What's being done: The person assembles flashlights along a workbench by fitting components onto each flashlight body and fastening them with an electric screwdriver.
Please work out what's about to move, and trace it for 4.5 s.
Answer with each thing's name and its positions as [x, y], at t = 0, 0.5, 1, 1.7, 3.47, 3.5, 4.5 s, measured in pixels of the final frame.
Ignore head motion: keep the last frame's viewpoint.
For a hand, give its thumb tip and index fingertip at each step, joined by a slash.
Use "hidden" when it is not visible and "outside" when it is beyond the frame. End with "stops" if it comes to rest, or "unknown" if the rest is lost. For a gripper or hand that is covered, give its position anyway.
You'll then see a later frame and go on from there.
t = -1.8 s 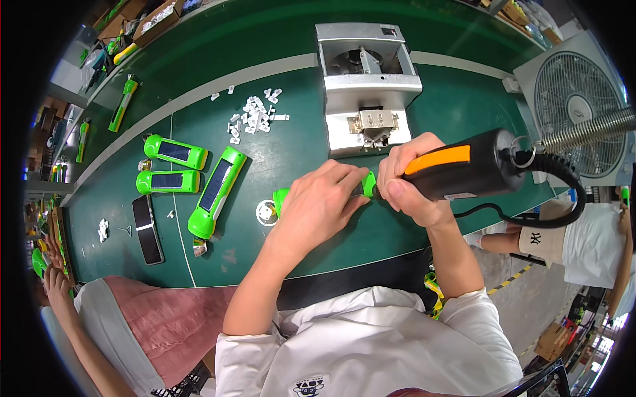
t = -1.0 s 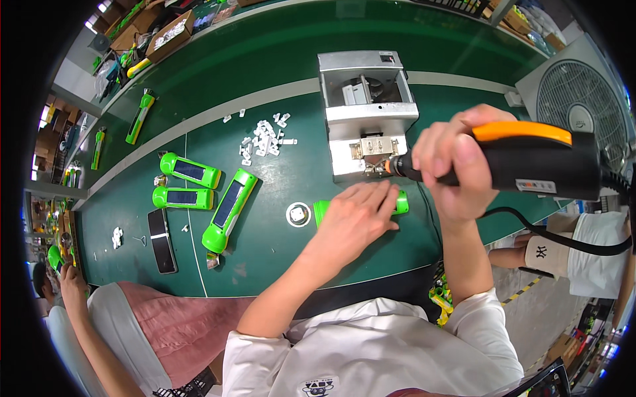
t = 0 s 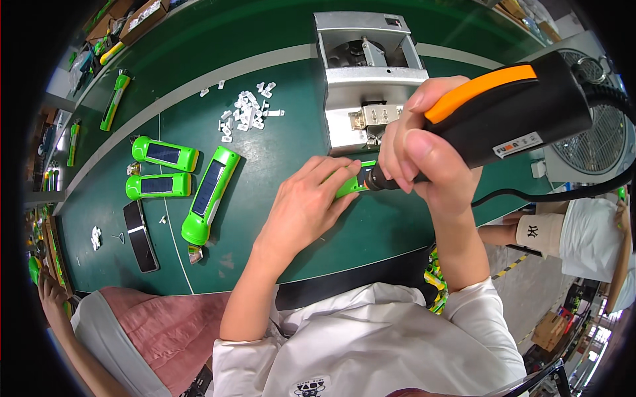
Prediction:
black and orange electric screwdriver: [487, 121] [472, 127] [455, 156] [416, 139] [434, 23] [446, 30] [449, 111]
right hand: [411, 136]/[407, 96] [388, 147]/[395, 111] [352, 176]/[373, 149] [345, 183]/[354, 156] [382, 41]/[376, 27] [390, 43]/[381, 26] [346, 145]/[364, 118]

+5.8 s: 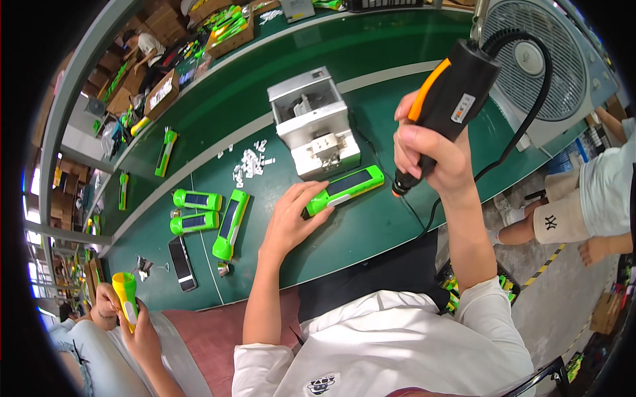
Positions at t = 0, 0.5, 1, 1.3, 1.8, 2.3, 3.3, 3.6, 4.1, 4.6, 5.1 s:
black and orange electric screwdriver: [447, 104] [490, 176] [493, 177] [480, 164] [443, 104] [379, 102] [375, 106] [378, 110] [376, 128] [379, 136] [355, 115]
green solar flashlight: [340, 192] [420, 159] [430, 134] [430, 134] [430, 134] hidden hidden hidden hidden hidden hidden
green solar flashlight: [166, 152] [166, 152] [166, 152] [164, 155] [152, 156] [299, 221] [306, 202] [307, 201] [306, 201] stops
left hand: [331, 209]/[326, 183] [415, 174]/[415, 148] [215, 121]/[217, 128] [168, 169]/[155, 162] [152, 146]/[139, 156] [337, 231]/[345, 201] [346, 213]/[342, 189] [348, 209]/[343, 190] [348, 210]/[343, 190] [350, 211]/[344, 191] [346, 208]/[339, 186]
right hand: [406, 130]/[402, 117] [455, 216]/[445, 184] [463, 193]/[460, 170] [451, 163]/[457, 147] [421, 96]/[408, 80] [336, 107]/[336, 91] [343, 128]/[339, 108] [347, 131]/[345, 113] [336, 156]/[341, 142] [349, 157]/[355, 132] [320, 122]/[322, 99]

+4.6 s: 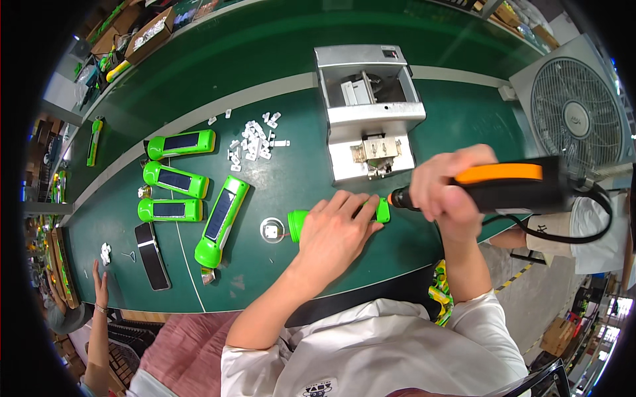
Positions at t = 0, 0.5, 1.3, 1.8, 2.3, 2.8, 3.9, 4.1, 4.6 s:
black and orange electric screwdriver: [492, 187] [502, 168] [482, 163] [474, 186] [463, 196] [507, 168] [450, 159] [452, 164] [443, 192]
green solar flashlight: [339, 217] [334, 214] [335, 215] [334, 215] [334, 215] [350, 206] [344, 209] stops
left hand: [379, 227]/[376, 202] [373, 221]/[372, 194] [372, 215]/[368, 192] [373, 216]/[369, 194] [367, 220]/[372, 190] [360, 226]/[363, 193] [349, 221]/[348, 197] stops
right hand: [444, 195]/[456, 163] [434, 142]/[447, 110] [442, 168]/[437, 133] [408, 181]/[420, 164] [406, 203]/[420, 180] [458, 151]/[477, 119] [374, 182]/[379, 148] [374, 180]/[384, 148] [354, 205]/[373, 185]

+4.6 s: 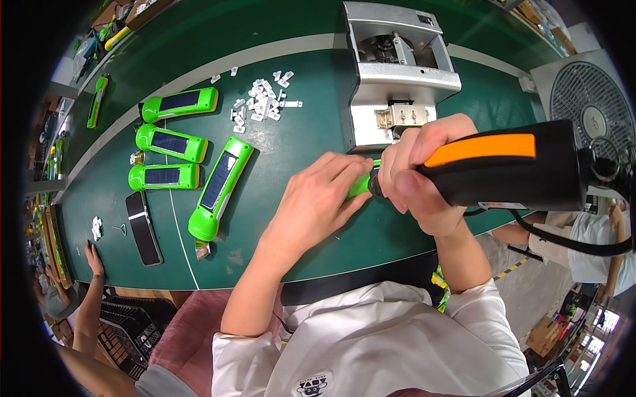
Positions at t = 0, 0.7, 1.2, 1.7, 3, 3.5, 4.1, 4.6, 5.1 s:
black and orange electric screwdriver: [487, 169] [509, 201] [555, 153] [522, 66] [515, 122] [517, 140] [491, 130] [467, 115] [453, 133]
green solar flashlight: [362, 181] [368, 181] [383, 178] [383, 180] [372, 178] [372, 178] [370, 177] [368, 180] [392, 189]
right hand: [384, 174]/[411, 152] [440, 208]/[458, 179] [485, 117]/[509, 92] [456, 62]/[450, 31] [451, 125]/[459, 87] [435, 138]/[458, 101] [402, 134]/[424, 105] [379, 138]/[399, 115] [391, 164]/[402, 129]

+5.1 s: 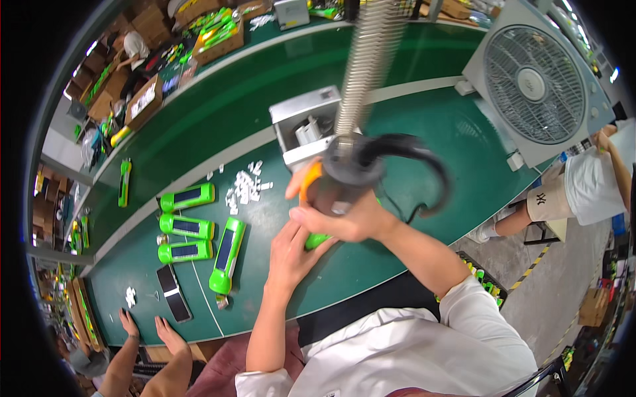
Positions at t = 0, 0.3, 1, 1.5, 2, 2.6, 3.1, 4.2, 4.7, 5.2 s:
black and orange electric screwdriver: [340, 179] [507, 219] [484, 215] [474, 191] [475, 189] [438, 147] [407, 153] [388, 118] [399, 142] [412, 164]
green solar flashlight: [333, 228] [409, 189] [431, 156] [431, 156] [431, 156] hidden hidden hidden hidden hidden
green solar flashlight: [187, 197] [187, 197] [187, 197] [182, 194] [202, 216] [324, 240] [323, 239] [316, 233] stops
left hand: [333, 242]/[319, 222] [406, 204]/[394, 182] [250, 250]/[244, 241] [202, 202]/[204, 177] [230, 221]/[229, 185] [349, 250]/[346, 223] [357, 244]/[353, 220] [350, 235]/[345, 216] stops
right hand: [304, 213]/[303, 190] [450, 260]/[457, 219] [464, 230]/[464, 204] [444, 199]/[448, 177] [453, 190]/[453, 171] [414, 143]/[410, 117] [352, 156]/[360, 134] [330, 142]/[331, 118] [359, 166]/[352, 141] [366, 188]/[369, 165]

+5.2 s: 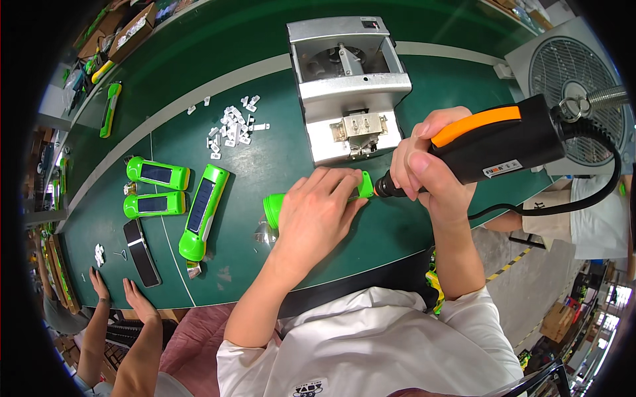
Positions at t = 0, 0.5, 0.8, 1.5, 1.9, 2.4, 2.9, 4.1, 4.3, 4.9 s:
black and orange electric screwdriver: [482, 144] [459, 185] [486, 187] [496, 87] [460, 42] [472, 99] [454, 140] [486, 71] [452, 39] [447, 135]
green solar flashlight: [318, 198] [318, 198] [320, 199] [319, 199] [319, 198] [319, 199] [319, 198] [330, 196] [346, 186] [335, 192]
left hand: [361, 201]/[357, 182] [361, 201]/[357, 177] [362, 204]/[360, 179] [360, 204]/[358, 178] [361, 204]/[358, 178] [362, 204]/[357, 181] [361, 203]/[358, 178] [317, 217]/[312, 184] [332, 206]/[331, 176] [336, 206]/[335, 177]
right hand: [413, 156]/[424, 127] [387, 192]/[398, 181] [435, 194]/[449, 160] [426, 81]/[425, 44] [395, 53]/[386, 28] [404, 114]/[406, 87] [375, 146]/[387, 141] [394, 81]/[400, 47] [389, 59]/[378, 33] [357, 160]/[369, 122]

